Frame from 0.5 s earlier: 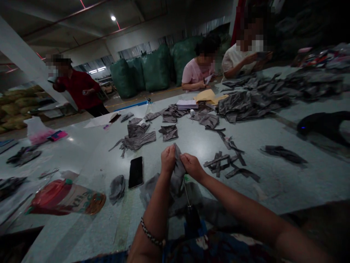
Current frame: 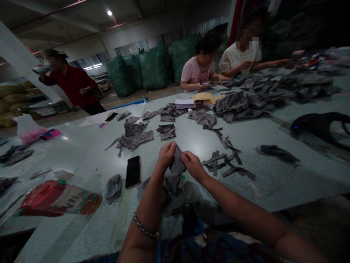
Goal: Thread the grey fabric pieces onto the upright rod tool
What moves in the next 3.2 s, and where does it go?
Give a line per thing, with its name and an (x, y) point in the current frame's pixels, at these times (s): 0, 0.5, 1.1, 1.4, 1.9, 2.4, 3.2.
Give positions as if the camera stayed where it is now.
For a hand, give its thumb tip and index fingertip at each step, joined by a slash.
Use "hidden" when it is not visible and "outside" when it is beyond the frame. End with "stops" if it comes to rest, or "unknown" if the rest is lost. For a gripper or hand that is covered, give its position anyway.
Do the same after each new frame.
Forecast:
grey fabric piece: (177, 161) (171, 154) (174, 153) (176, 152) (174, 153) (174, 154) (175, 156)
left hand: (175, 143)/(174, 150) (164, 149)/(167, 152) (164, 147)/(163, 141) (173, 142)/(175, 146) (170, 148)/(171, 154) (174, 143)/(174, 146) (173, 147)/(175, 151)
right hand: (181, 155)/(180, 158) (176, 155)/(174, 149) (182, 162)/(183, 167) (183, 158)/(180, 154) (178, 154)/(176, 157) (179, 149)/(176, 149) (179, 153)/(180, 161)

